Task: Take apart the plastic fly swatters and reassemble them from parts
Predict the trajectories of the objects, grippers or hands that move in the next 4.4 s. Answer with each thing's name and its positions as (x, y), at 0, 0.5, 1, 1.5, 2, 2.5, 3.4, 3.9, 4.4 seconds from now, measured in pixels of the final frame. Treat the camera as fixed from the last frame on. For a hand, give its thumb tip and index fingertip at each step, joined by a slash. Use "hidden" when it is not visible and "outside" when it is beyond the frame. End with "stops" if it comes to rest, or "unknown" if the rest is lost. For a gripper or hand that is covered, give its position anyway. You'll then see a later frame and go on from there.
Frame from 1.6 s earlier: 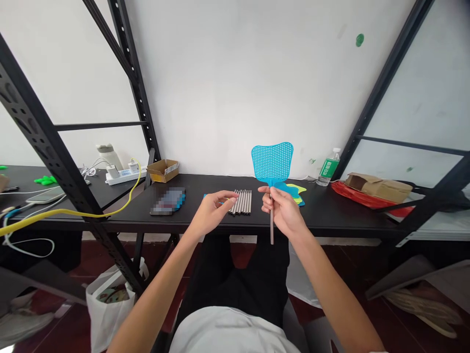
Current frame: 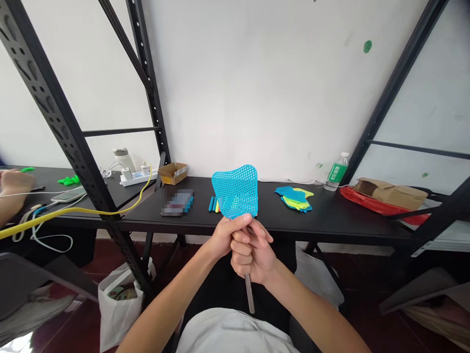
blue fly swatter head: (236, 192) (224, 190) (236, 189) (249, 184) (238, 186) (219, 176) (204, 177) (214, 183) (240, 193)
metal telescopic rod: (248, 277) (248, 253) (260, 237) (262, 246) (260, 237) (266, 236) (268, 214) (258, 208) (258, 208)
left hand: (250, 214)/(259, 240) (247, 205)/(256, 214) (253, 205)/(260, 206) (254, 205)/(258, 214) (246, 204)/(246, 209) (231, 191)/(234, 195) (217, 190)/(221, 195) (224, 195)/(229, 199) (241, 206)/(241, 216)
right hand: (238, 229)/(240, 241) (237, 218)/(238, 234) (245, 210)/(247, 223) (256, 210)/(258, 222) (248, 211)/(249, 224) (263, 205)/(270, 218) (263, 199)/(264, 190) (263, 196)/(264, 188) (257, 207)/(248, 204)

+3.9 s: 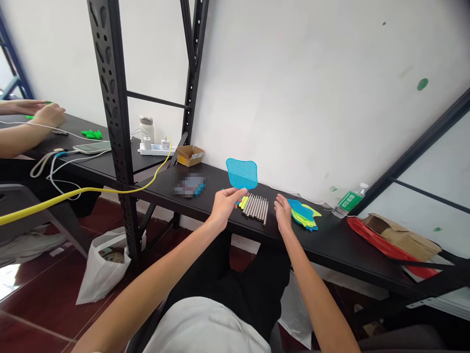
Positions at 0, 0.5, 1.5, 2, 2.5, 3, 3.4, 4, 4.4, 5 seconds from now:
blue fly swatter head: (242, 175) (261, 192) (302, 204) stops
left hand: (247, 189)/(248, 195) (259, 205)/(255, 214) (253, 206)/(253, 210) (240, 211)/(244, 206) (248, 220)/(251, 217) (256, 220)/(261, 212) (259, 215)/(262, 215) (261, 216)/(265, 215) (261, 216)/(264, 214) (254, 213)/(257, 209)
right hand: (275, 201)/(276, 194) (274, 210)/(264, 205) (302, 214)/(300, 209) (265, 226)/(266, 206) (269, 218)/(266, 207) stops

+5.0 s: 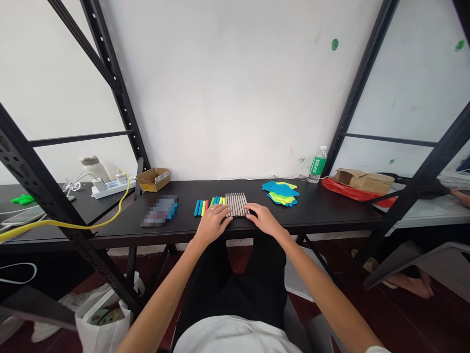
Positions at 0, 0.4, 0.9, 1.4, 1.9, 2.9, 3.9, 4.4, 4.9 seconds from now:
blue plastic handle grip: (173, 210) (174, 208) (193, 212) hidden hidden hidden hidden (201, 207) (198, 207)
left hand: (231, 216)/(234, 211) (192, 211)/(191, 205) (199, 211)/(200, 207) (215, 214)/(213, 199) (218, 211)/(219, 201) (222, 214)/(223, 201) (223, 213)/(226, 208) (212, 205)/(214, 199) (204, 214)/(204, 206)

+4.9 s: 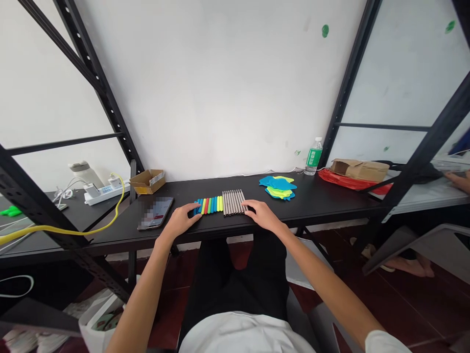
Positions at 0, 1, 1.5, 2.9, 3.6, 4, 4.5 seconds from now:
left hand: (201, 214)/(201, 205) (193, 215)/(199, 204) (197, 214)/(200, 208) (193, 212)/(195, 210) (192, 212)/(194, 211) (192, 212)/(194, 210) (189, 213)/(191, 207)
right hand: (247, 211)/(239, 205) (247, 211)/(239, 205) (247, 211)/(239, 205) (250, 206)/(253, 211) (252, 208)/(257, 213) (253, 208)/(257, 215) (254, 202)/(256, 212)

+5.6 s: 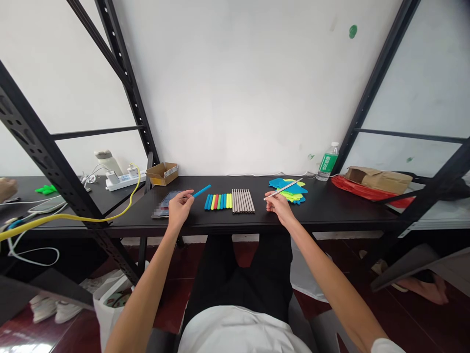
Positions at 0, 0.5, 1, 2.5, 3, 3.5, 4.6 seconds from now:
metal telescopic rod: (283, 188) (282, 190) (271, 191) (261, 198) (263, 195) (262, 192) (252, 196)
blue plastic handle grip: (201, 191) (232, 200) (230, 200) (230, 206) (231, 204) (230, 200) (219, 196)
left hand: (195, 197)/(195, 192) (223, 204)/(224, 198) (223, 205)/(227, 202) (221, 199)/(223, 205) (220, 199)/(223, 205) (219, 199)/(222, 201) (210, 194)/(210, 193)
right hand: (265, 197)/(266, 196) (267, 195)/(266, 195) (262, 195)/(265, 195) (268, 187)/(264, 195) (270, 187)/(265, 192) (266, 189)/(268, 189) (265, 196)/(262, 195)

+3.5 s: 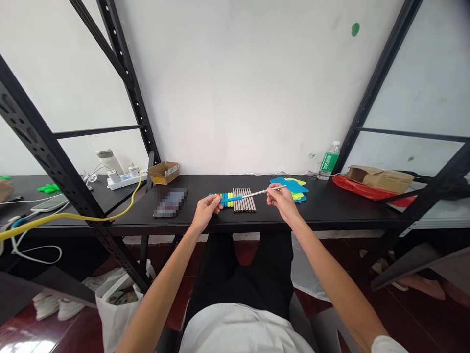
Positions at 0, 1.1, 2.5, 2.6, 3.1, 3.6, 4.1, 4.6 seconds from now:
metal telescopic rod: (264, 191) (253, 195) stops
blue plastic handle grip: (231, 199) (220, 195) stops
left hand: (220, 197)/(223, 200) (211, 193)/(211, 192) stops
right hand: (268, 188)/(269, 188) (267, 195)/(264, 194) stops

